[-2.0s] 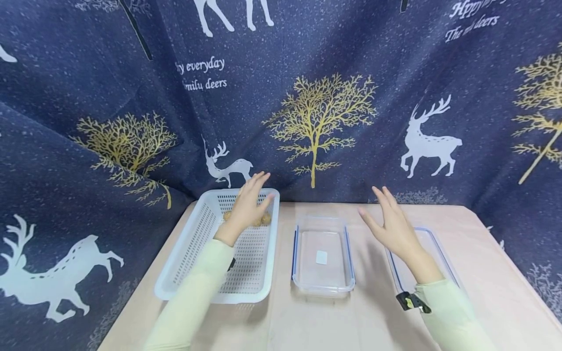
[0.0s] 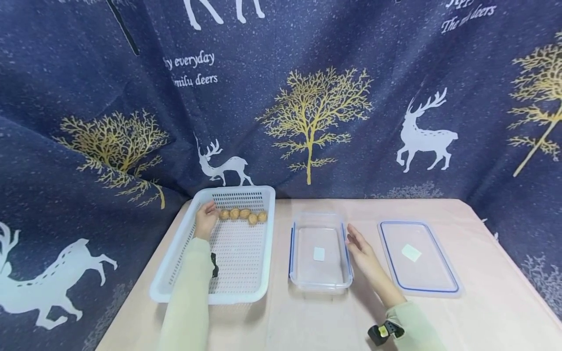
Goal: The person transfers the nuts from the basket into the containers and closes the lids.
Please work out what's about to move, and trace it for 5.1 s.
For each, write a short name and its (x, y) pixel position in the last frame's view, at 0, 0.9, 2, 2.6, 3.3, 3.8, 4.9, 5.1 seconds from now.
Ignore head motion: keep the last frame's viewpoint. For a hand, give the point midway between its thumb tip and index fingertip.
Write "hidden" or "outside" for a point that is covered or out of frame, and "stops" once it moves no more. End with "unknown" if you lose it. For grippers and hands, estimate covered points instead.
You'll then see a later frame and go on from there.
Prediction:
brown walnut: (225, 214) (225, 214) (226, 217) (225, 216) (224, 211) (224, 204) (244, 184) (251, 182)
left hand: (214, 205) (219, 213) (220, 217) (221, 217) (218, 212) (219, 204) (238, 184) (245, 182)

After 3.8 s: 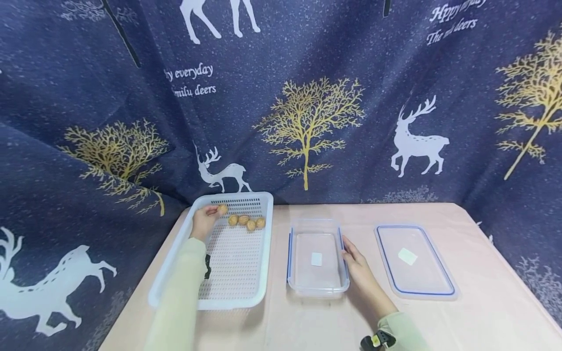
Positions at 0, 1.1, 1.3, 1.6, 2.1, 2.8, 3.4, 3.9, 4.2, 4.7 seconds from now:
brown walnut: (222, 210) (242, 189) (248, 186) (259, 185) (283, 186) (316, 198) (323, 220) (327, 236) (328, 246) (331, 254)
left hand: (218, 209) (236, 190) (243, 188) (255, 187) (278, 187) (311, 199) (320, 223) (325, 238) (326, 248) (329, 257)

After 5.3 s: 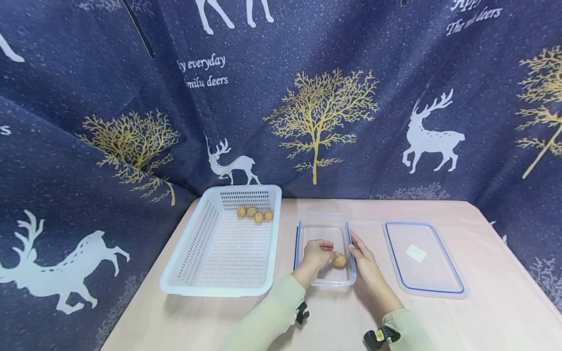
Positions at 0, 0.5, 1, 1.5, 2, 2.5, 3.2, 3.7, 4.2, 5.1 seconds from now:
left hand: (335, 252) (333, 237) (333, 203) (313, 179) (280, 175) (257, 182) (240, 196) (237, 203) (239, 208) (241, 215)

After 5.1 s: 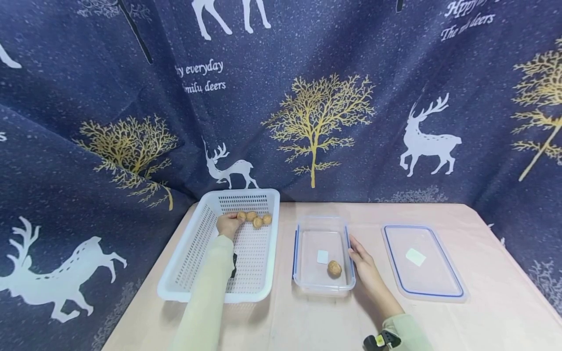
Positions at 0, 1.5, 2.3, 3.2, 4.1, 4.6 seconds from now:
brown walnut: (241, 216) (248, 199) (260, 192) (290, 187) (327, 201) (336, 222)
left hand: (239, 219) (245, 200) (258, 193) (286, 190) (323, 203) (333, 223)

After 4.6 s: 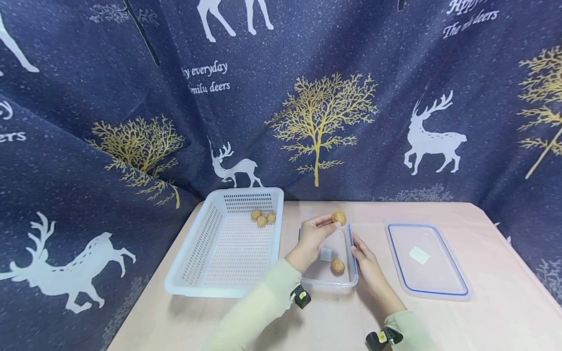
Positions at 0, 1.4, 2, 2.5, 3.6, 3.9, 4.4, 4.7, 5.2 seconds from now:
brown walnut: (339, 219) (345, 254) stops
left hand: (336, 221) (341, 250) (336, 240) (337, 218) (278, 176) (263, 182) (250, 198) (249, 203) (252, 208)

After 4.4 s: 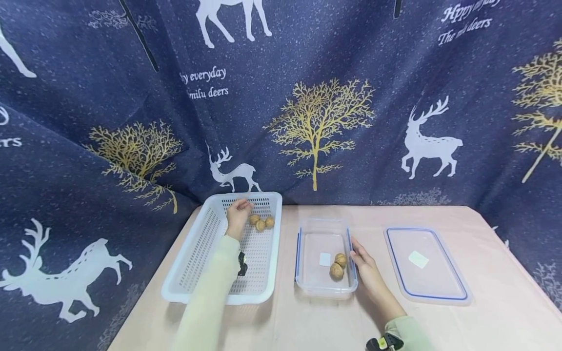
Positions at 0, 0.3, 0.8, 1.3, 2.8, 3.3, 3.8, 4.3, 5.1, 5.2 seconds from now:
brown walnut: (254, 219) (254, 219) (254, 219) (254, 218) (247, 212) (249, 205) (253, 195) (262, 189) (286, 183) (290, 183)
left hand: (248, 202) (247, 207) (250, 212) (252, 219) (244, 214) (244, 206) (248, 196) (257, 190) (282, 183) (286, 183)

